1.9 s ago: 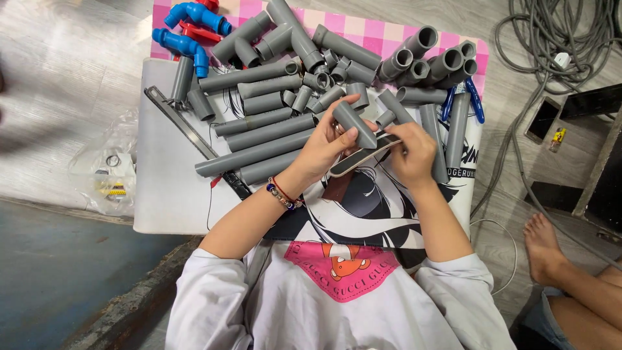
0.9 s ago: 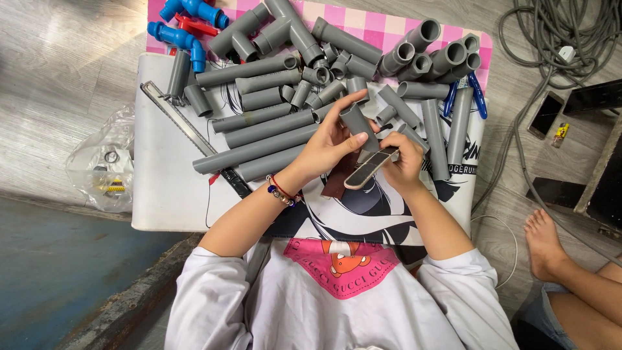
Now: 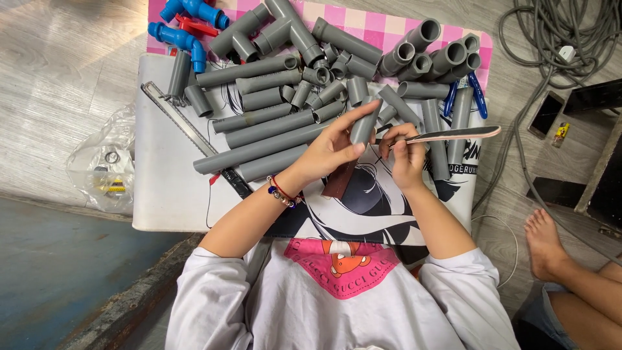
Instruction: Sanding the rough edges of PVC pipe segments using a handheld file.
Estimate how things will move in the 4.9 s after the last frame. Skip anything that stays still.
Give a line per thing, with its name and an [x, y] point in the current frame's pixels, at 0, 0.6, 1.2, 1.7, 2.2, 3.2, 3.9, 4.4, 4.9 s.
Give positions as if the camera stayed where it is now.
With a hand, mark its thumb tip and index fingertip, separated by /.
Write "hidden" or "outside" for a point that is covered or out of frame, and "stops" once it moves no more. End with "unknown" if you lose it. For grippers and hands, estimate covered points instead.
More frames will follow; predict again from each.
flat handheld file: [439, 136] [437, 130] [432, 129] [431, 129] [430, 129] [422, 128] [420, 126] [405, 123] [396, 120]
left hand: [366, 145]/[375, 99] [370, 148]/[374, 95] [368, 148]/[372, 113] [369, 144]/[373, 111] [361, 138]/[364, 113] [331, 117]/[364, 113] [361, 134]/[372, 113] [338, 114]/[365, 111] [368, 137]/[375, 118]
right hand: [403, 141]/[387, 138] [403, 138]/[387, 136] [398, 138]/[384, 136] [398, 138]/[383, 138] [397, 139]/[383, 139] [393, 136]/[380, 137] [390, 135]/[379, 135] [385, 133]/[376, 134] [380, 129]/[377, 131]

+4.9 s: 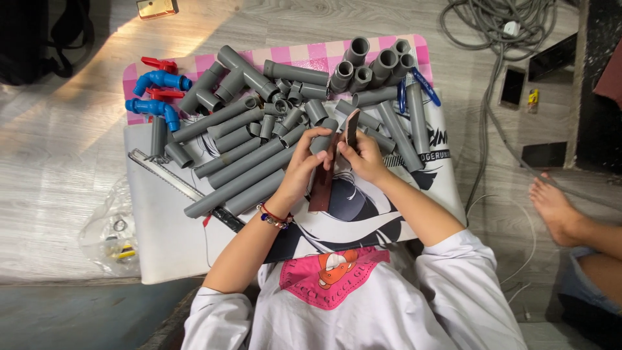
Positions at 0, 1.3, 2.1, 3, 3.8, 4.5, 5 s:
flat handheld file: [351, 131] [343, 131] [321, 179] [314, 183] [324, 175] [333, 162] [328, 151]
left hand: [325, 152]/[328, 134] [335, 154]/[326, 126] [309, 147]/[328, 137] [323, 155]/[332, 144] [320, 153]/[331, 145] [314, 150]/[326, 142] [320, 159]/[325, 133]
right hand: [339, 143]/[339, 144] [336, 144]/[338, 139] [320, 177]/[322, 163] [328, 164]/[339, 151] [342, 153]/[346, 141] [358, 128]/[360, 129] [347, 146]/[352, 145]

